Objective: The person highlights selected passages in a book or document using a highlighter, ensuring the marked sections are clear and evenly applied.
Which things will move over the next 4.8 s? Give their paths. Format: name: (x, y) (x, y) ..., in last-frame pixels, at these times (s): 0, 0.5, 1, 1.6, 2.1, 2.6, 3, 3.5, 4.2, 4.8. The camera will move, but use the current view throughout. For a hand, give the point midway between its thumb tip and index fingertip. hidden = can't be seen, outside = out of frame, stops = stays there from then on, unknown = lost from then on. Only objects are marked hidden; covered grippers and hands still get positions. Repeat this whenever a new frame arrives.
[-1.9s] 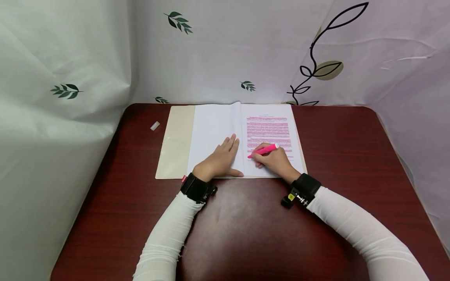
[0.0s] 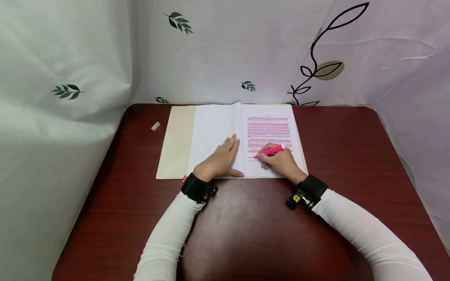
pink highlighter: (271, 151) (272, 151) (274, 151) (277, 151) (278, 152) (279, 151) (283, 151) (281, 149) (273, 151) (272, 152)
right hand: (256, 157) (258, 158) (260, 157) (263, 157) (264, 157) (265, 158) (267, 155) (266, 152) (258, 155) (258, 157)

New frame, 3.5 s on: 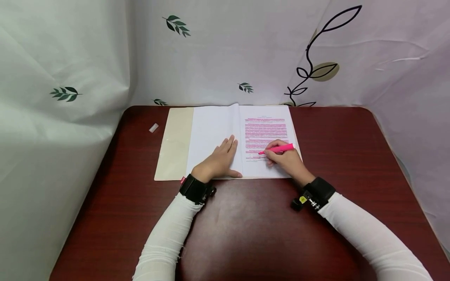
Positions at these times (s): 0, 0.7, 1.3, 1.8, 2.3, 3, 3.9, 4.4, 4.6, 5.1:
pink highlighter: (278, 149) (271, 151) (270, 153) (269, 153) (270, 153) (271, 152) (273, 153) stops
right hand: (263, 152) (256, 156) (256, 157) (256, 159) (257, 158) (258, 159) (259, 159) (261, 159) stops

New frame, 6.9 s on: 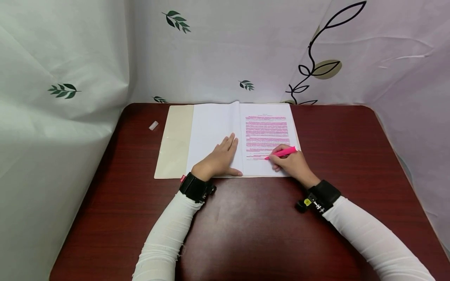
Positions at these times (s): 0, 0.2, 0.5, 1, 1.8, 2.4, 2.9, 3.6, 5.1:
pink highlighter: (283, 153) (283, 153) (284, 153) (287, 153) (290, 153) (293, 153) (295, 153) (297, 154) (303, 154)
right hand: (269, 158) (270, 158) (270, 158) (272, 158) (275, 158) (278, 158) (280, 158) (282, 158) (288, 158)

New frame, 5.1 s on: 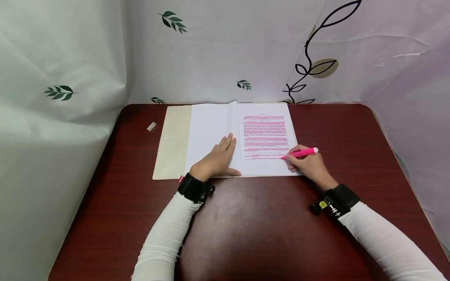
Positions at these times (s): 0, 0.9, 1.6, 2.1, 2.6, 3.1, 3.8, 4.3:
pink highlighter: (301, 153) (304, 154) (307, 154) (311, 154) (312, 154) (316, 148) (275, 148) (263, 150)
right hand: (286, 158) (289, 158) (293, 158) (295, 158) (297, 158) (299, 150) (261, 151) (249, 155)

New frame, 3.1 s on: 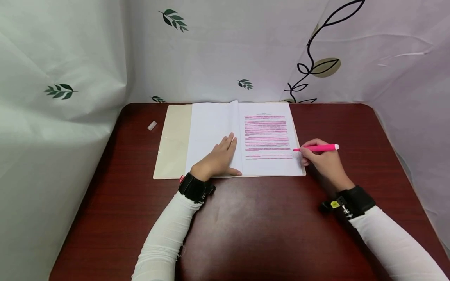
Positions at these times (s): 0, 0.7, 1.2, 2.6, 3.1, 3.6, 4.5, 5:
pink highlighter: (317, 148) (276, 148) (264, 150) (262, 153) (262, 152) (264, 153) (267, 152) (269, 153)
right hand: (300, 150) (262, 151) (250, 154) (249, 158) (250, 158) (251, 158) (254, 158) (256, 158)

